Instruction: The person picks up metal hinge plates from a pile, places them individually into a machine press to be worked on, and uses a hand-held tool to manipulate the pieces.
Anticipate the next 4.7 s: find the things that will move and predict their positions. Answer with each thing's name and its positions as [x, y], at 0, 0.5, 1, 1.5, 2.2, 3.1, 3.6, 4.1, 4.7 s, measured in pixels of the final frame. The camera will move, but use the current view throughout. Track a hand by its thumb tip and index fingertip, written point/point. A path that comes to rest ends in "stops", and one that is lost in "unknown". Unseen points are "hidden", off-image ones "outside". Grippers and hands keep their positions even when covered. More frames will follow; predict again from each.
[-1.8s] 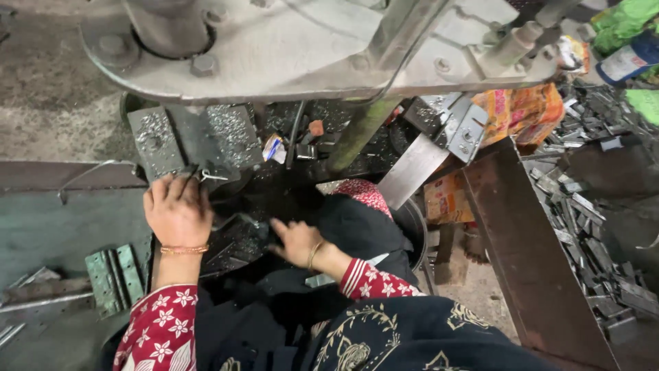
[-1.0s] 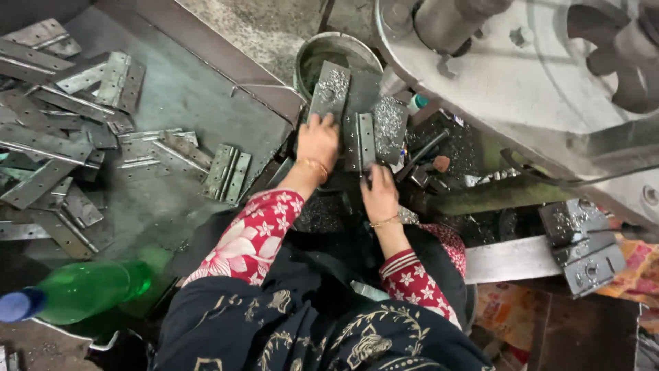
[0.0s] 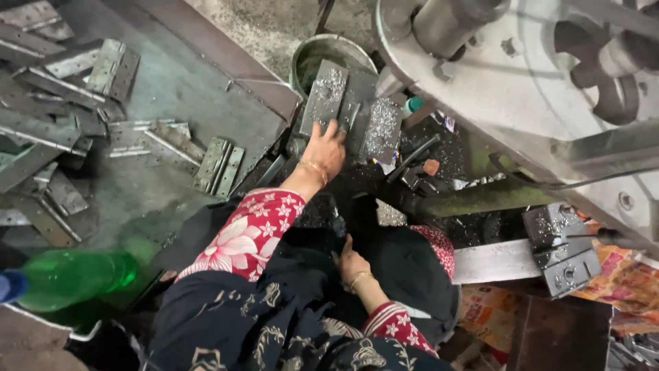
steel hinge plate: [353, 117] [348, 114] [363, 98] [355, 94] hidden hidden hidden hidden hidden
steel hinge plate: [215, 166] [215, 166] [215, 166] [215, 166] [215, 166] [215, 166] [215, 166] [214, 136] [204, 137]
bent metal lever with black wrapped grip: [338, 221] [336, 228] [344, 217] [339, 218] [339, 219] [334, 217] [339, 214] [340, 210] [432, 242]
left hand: [339, 155]/[336, 148] [341, 149]/[337, 141] [350, 127]/[348, 122] [341, 141]/[339, 130] [298, 114]/[298, 102] [199, 164]/[188, 152] [188, 161]/[174, 147] [224, 149]/[210, 130] [223, 152]/[214, 131]
right hand: [333, 254]/[352, 235] [331, 261]/[351, 240] [343, 256]/[361, 234] [338, 254]/[355, 231] [337, 252]/[350, 230] [334, 245]/[346, 218] [334, 243]/[346, 216] [333, 240]/[345, 214] [466, 293]/[478, 265]

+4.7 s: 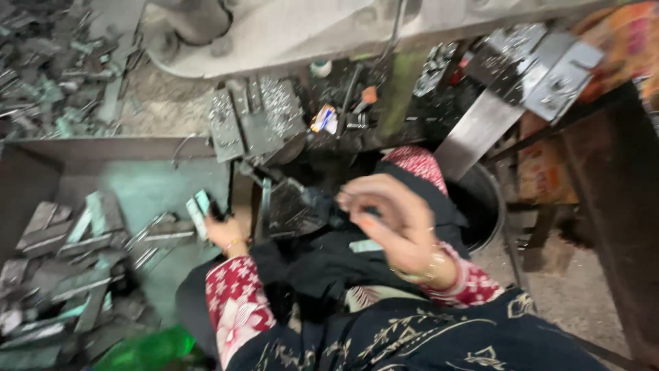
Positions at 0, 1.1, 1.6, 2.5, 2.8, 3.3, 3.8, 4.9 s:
steel hinge plate: [202, 213] [208, 200] [210, 200] [191, 210] [193, 214] [204, 208] stops
left hand: [225, 213]/[209, 203] [241, 211]/[228, 203] [244, 214]/[228, 205] [230, 229]/[211, 219] [236, 224]/[219, 213] [242, 220]/[228, 210] [238, 215]/[219, 209] [208, 206]/[190, 218]
right hand: [364, 221]/[355, 193] [559, 338]/[548, 352] [566, 337]/[553, 341] [565, 342]/[553, 333] [539, 336]/[527, 320] [527, 365]/[518, 343] [391, 208]/[393, 191] [334, 229]/[329, 208]

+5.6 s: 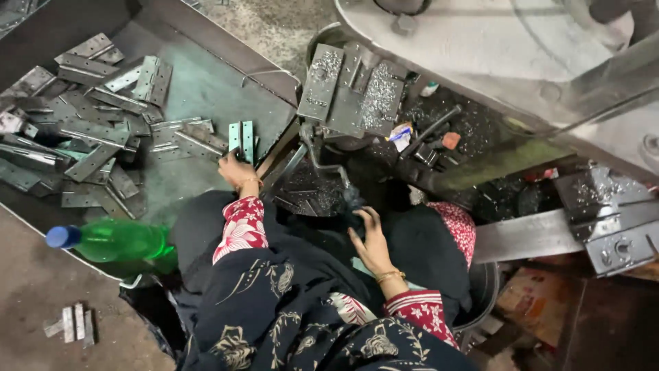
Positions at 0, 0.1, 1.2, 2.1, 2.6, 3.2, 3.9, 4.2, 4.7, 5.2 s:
steel hinge plate: [241, 139] [239, 146] [243, 140] [249, 131] [239, 122] [311, 105] [362, 70] [371, 65] [371, 60] [370, 57]
bent metal lever with black wrapped grip: [350, 196] [348, 201] [350, 200] [365, 190] [357, 192] [355, 190] [360, 188] [363, 201] [367, 191] [364, 193]
left hand: [238, 161]/[235, 148] [239, 163]/[235, 151] [257, 158]/[240, 147] [251, 139]/[228, 138] [225, 113]/[222, 105] [313, 115]/[304, 95] [351, 133]/[347, 125] [354, 131]/[352, 123] [353, 130]/[351, 123] [354, 124]/[352, 116]
right hand: [349, 231]/[355, 213] [349, 232]/[355, 214] [348, 233]/[356, 213] [362, 224]/[368, 204] [355, 228]/[361, 207] [355, 223]/[362, 203] [355, 217]/[373, 190] [356, 220]/[374, 202] [362, 212]/[378, 200] [358, 216]/[372, 200]

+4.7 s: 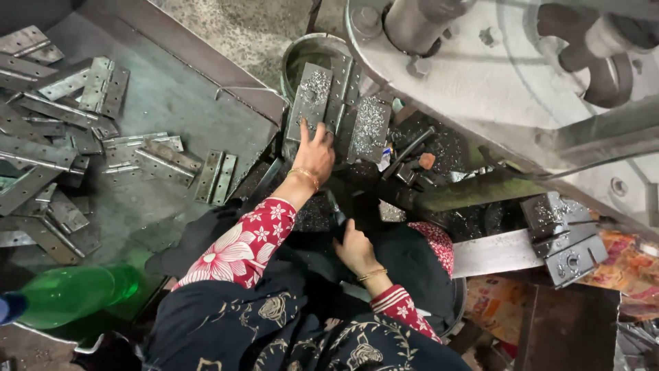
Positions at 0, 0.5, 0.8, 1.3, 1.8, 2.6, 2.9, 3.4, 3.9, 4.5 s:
steel hinge plate: [345, 91] [344, 87] [338, 112] [346, 108] [348, 101] [345, 97] [348, 93] [333, 97] [336, 99] [324, 103]
left hand: [327, 160]/[324, 152] [328, 154]/[325, 145] [330, 148]/[325, 141] [334, 137]/[331, 131] [334, 139]/[332, 129] [332, 126]/[330, 115] [334, 124]/[332, 111] [320, 128]/[318, 123] [324, 108]/[317, 104] [321, 136]/[304, 125]
right hand: [335, 240]/[350, 227] [331, 243]/[344, 226] [326, 246]/[339, 231] [334, 246]/[347, 231] [327, 239]/[340, 224] [326, 246]/[339, 229] [325, 243]/[338, 227] [325, 238]/[337, 222] [334, 237]/[346, 222] [329, 240]/[337, 224]

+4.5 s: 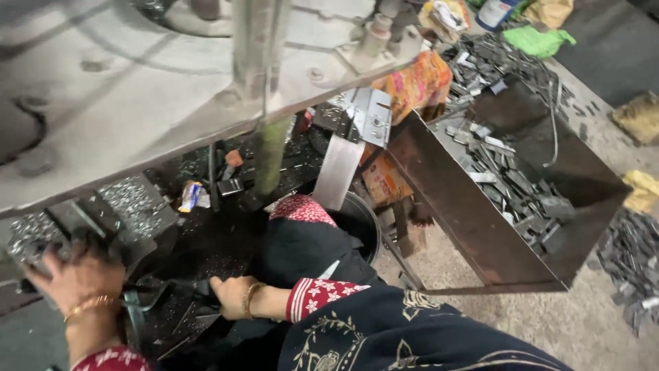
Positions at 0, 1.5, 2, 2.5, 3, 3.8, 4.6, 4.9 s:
steel hinge plate: [88, 222] [156, 244] [138, 231] [138, 220] [128, 217] [113, 211] [108, 204] [115, 202]
bent metal lever with black wrapped grip: [198, 291] [200, 277] [200, 277] [211, 273] [230, 274] [213, 274] [223, 276] [236, 280]
left hand: [119, 248]/[98, 253] [119, 262]/[115, 259] [132, 260]/[119, 241] [150, 258]/[145, 248] [147, 253]/[141, 248] [148, 243]/[139, 240] [141, 236]/[136, 232] [141, 235]/[136, 232]
right hand: [225, 306]/[220, 286] [191, 235]/[193, 210] [182, 254]/[157, 242] [228, 288]/[213, 256] [245, 295]/[231, 262] [233, 293]/[218, 260] [244, 291]/[229, 263] [250, 297]/[240, 271]

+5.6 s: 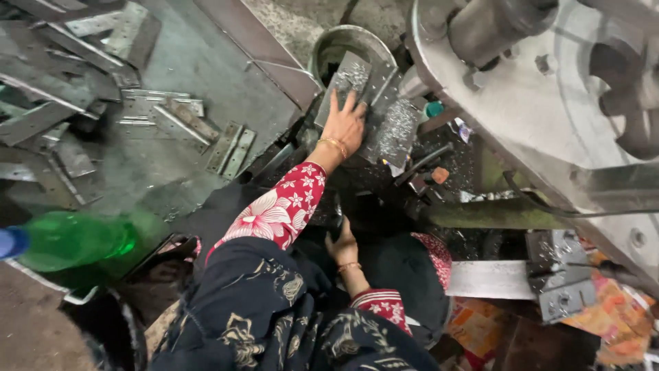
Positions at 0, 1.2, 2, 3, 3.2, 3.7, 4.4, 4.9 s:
steel hinge plate: [231, 149] [239, 135] [376, 90] [384, 86] [381, 87] [370, 109] [371, 108] [363, 100]
bent metal lever with black wrapped grip: [337, 214] [344, 210] [353, 215] [338, 218] [345, 215] [340, 218] [336, 212] [334, 205]
left hand: [360, 124]/[358, 117] [236, 124]/[229, 111] [355, 138]/[365, 121] [350, 148]/[349, 139] [354, 143]/[351, 135] [354, 140]/[350, 130] [354, 132]/[350, 122] [342, 129]/[338, 120]
right hand: [327, 233]/[345, 213] [347, 236]/[349, 207] [349, 236]/[353, 209] [329, 235]/[345, 216] [339, 238]/[354, 216] [332, 234]/[348, 212] [327, 230]/[346, 210] [328, 228]/[347, 206]

